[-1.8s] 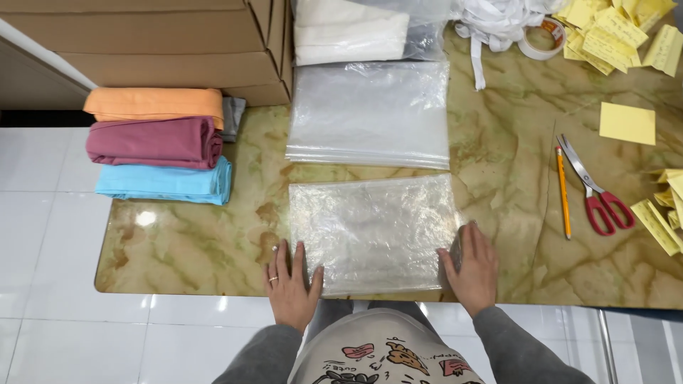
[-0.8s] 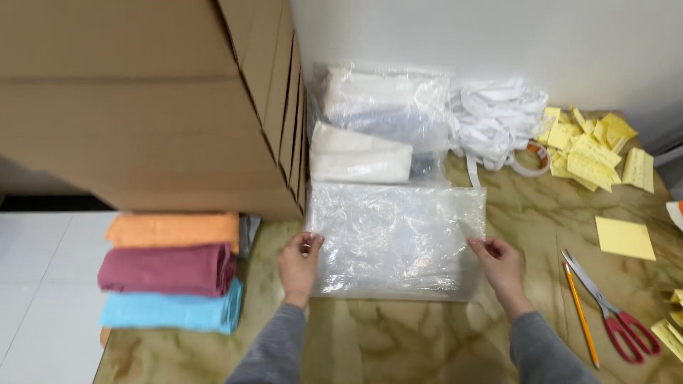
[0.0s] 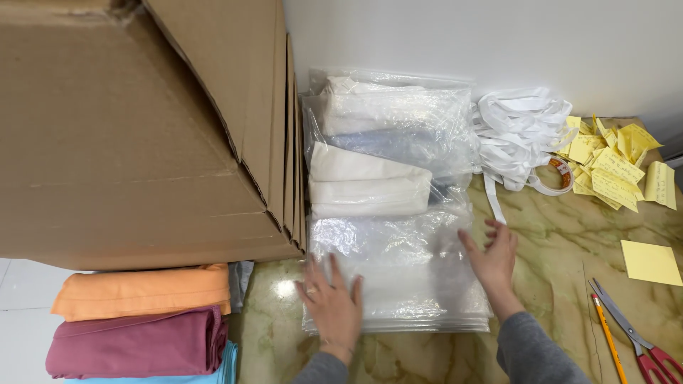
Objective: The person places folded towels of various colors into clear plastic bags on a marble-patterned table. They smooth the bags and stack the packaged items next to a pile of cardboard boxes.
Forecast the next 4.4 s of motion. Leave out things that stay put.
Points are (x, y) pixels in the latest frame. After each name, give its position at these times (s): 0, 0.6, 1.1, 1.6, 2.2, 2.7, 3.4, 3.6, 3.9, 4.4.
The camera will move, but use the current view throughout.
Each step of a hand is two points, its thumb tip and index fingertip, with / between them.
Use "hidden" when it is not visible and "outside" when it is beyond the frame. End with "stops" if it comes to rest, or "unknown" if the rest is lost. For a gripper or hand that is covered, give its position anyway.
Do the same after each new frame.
clear plastic zip bag: (386, 165) (388, 164) (423, 266) outside outside outside outside outside outside outside
folded white towel: (368, 182) (368, 188) (383, 288) outside outside outside stops
left hand: (362, 276)/(329, 252) (358, 214)/(376, 229) (379, 304)/(394, 296) outside outside outside outside outside (559, 346)/(546, 344) outside
right hand: (461, 232)/(486, 223) (434, 190)/(432, 170) (602, 303)/(508, 279) outside outside outside outside outside outside outside

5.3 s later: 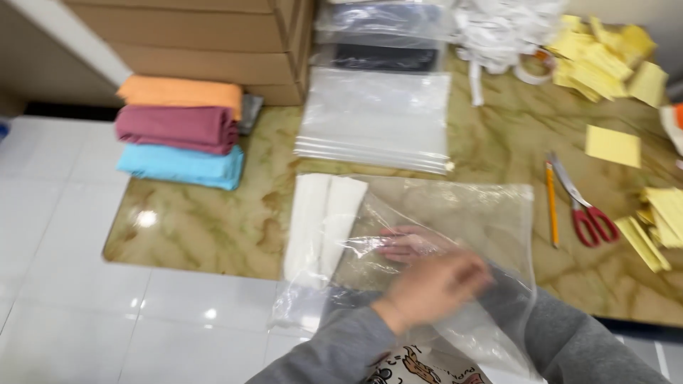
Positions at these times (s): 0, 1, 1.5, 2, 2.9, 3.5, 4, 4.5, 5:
clear plastic zip bag: (411, 251) (418, 237) (429, 233) (436, 225) (392, 209) stops
folded white towel: (322, 229) (326, 226) (330, 216) (427, 213) (533, 150) (245, 128) (155, 88) (166, 80) (165, 78)
left hand: (486, 272)/(485, 270) (319, 224)/(315, 217) (312, 206)/(313, 212) (304, 180)/(310, 188) (445, 148)/(412, 110) (183, 102)/(197, 120) (73, 59)/(93, 87) (130, 84)/(97, 74) (289, 210)/(297, 220)
right hand: (386, 243)/(379, 236) (344, 220)/(351, 219) (328, 210)/(338, 202) (424, 224)/(424, 215) (543, 178)/(532, 133) (276, 130)/(286, 102) (190, 81)/(220, 56) (232, 93)/(261, 87) (493, 249)/(506, 250)

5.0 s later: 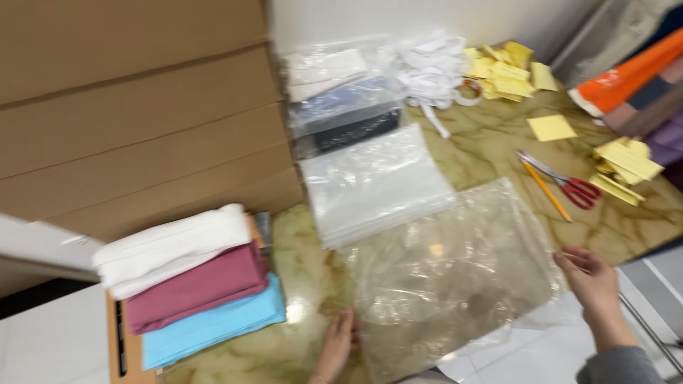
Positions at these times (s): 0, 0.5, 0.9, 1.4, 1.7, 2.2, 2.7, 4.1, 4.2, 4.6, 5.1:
clear plastic zip bag: (454, 277) (475, 280) (477, 287) (461, 287) (436, 276) (442, 280) (436, 275) (435, 291) (437, 295) (454, 292) (441, 279)
left hand: (349, 311)/(358, 316) (393, 310)/(372, 276) (397, 328)/(372, 302) (389, 358)/(377, 344) (373, 361)/(375, 359) (407, 329)/(390, 303) (384, 344)/(359, 319) (439, 230)/(430, 211) (469, 212)/(458, 196) (514, 191)/(509, 192) (448, 157)/(446, 159)
right hand: (556, 254)/(562, 249) (372, 228)/(364, 214) (357, 262)/(364, 264) (353, 212)/(353, 214) (337, 185)/(339, 188) (430, 344)/(417, 317) (526, 287)/(519, 259) (484, 216)/(491, 210) (484, 217)/(490, 213) (508, 199)/(503, 198) (536, 253)/(531, 255)

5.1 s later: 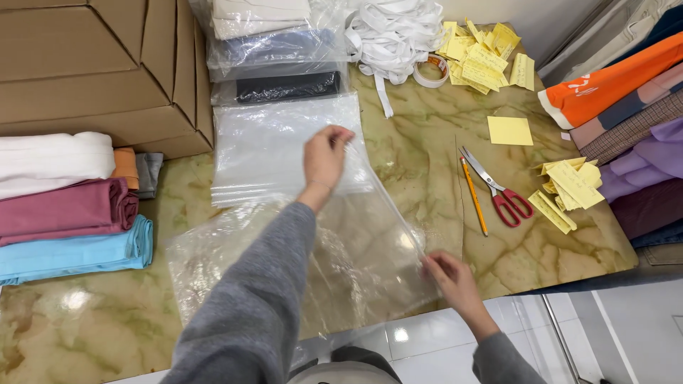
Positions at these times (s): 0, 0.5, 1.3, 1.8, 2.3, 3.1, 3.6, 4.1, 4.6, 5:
clear plastic zip bag: (309, 261) (355, 242) (371, 231) (410, 222) (404, 256) (357, 282) (355, 282) (341, 257) (351, 252) (346, 260)
left hand: (351, 132)/(350, 134) (299, 198)/(307, 185) (365, 313)/(365, 306) (297, 278)/(272, 221) (313, 272)/(301, 276) (279, 300)/(260, 293) (340, 324)/(332, 287) (344, 300)/(327, 268) (337, 304)/(315, 269) (287, 299)/(263, 277)
right hand: (425, 258)/(421, 260) (484, 249)/(483, 254) (378, 332)/(373, 304) (479, 297)/(466, 290) (481, 296)/(466, 286) (423, 281)/(431, 288) (427, 305)/(441, 313) (420, 255)/(427, 262) (352, 295)/(354, 261) (422, 263)/(441, 245)

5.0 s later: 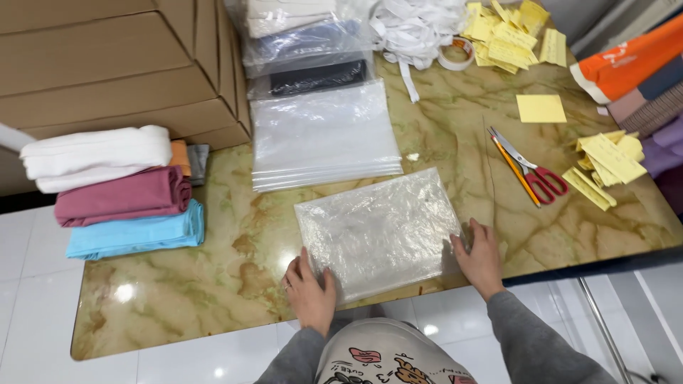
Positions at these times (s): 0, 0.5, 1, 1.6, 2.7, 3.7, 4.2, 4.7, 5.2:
clear plastic zip bag: (379, 235) (386, 241) (334, 129) (314, 119) (319, 127) stops
clear plastic zip bag: (304, 23) (304, 23) (304, 23) (304, 23) outside (392, 224) (367, 260) (366, 254) (356, 237)
folded white towel: (289, 14) (289, 14) (289, 14) (289, 14) outside (387, 246) (343, 278) (348, 269) (348, 269)
left hand: (325, 270)/(302, 250) (309, 246)/(311, 250) (265, 131)/(264, 139) (301, 143)/(281, 119) (292, 68)/(240, 37) (346, 228)/(370, 228) (269, 273)/(265, 290) (472, 280)/(481, 275) (473, 295)/(474, 303)
right hand: (454, 236)/(472, 220) (450, 236)/(468, 239) (401, 129)/(409, 130) (374, 123)/(395, 104) outside (435, 233)/(425, 220) (451, 231)/(449, 234) (482, 298)/(477, 300) (485, 306)/(479, 309)

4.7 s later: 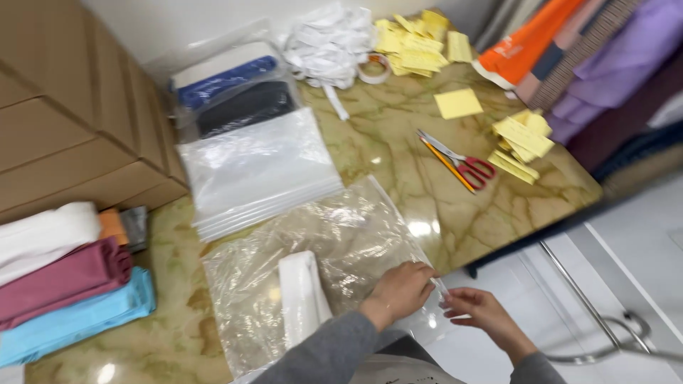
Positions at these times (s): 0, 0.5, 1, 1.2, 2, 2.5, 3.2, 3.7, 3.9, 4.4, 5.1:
clear plastic zip bag: (326, 283) (314, 268) (343, 284) (335, 278) (321, 281) (321, 303) (332, 294) (318, 291) (281, 292) stops
folded white towel: (304, 299) (304, 299) (304, 299) (304, 299) (304, 299) (304, 299) (311, 295) (488, 209) (399, 221) (102, 348) outside
left hand: (429, 284)/(438, 275) (440, 295)/(443, 302) (366, 200)/(370, 200) (343, 179)/(344, 180) (410, 271)/(409, 275) (430, 312)/(427, 308) (283, 313)/(277, 295) (314, 267)/(306, 254) (382, 251)/(378, 222) (90, 366)/(145, 320) outside
right hand: (446, 297)/(443, 299) (449, 305)/(444, 309) (451, 314)/(453, 321) (449, 311)/(450, 319) (443, 323)/(443, 309) (346, 274)/(346, 278) (301, 274)/(318, 266) (502, 183)/(499, 176) (413, 188)/(413, 174) (153, 367)/(150, 302) (52, 275)/(48, 253)

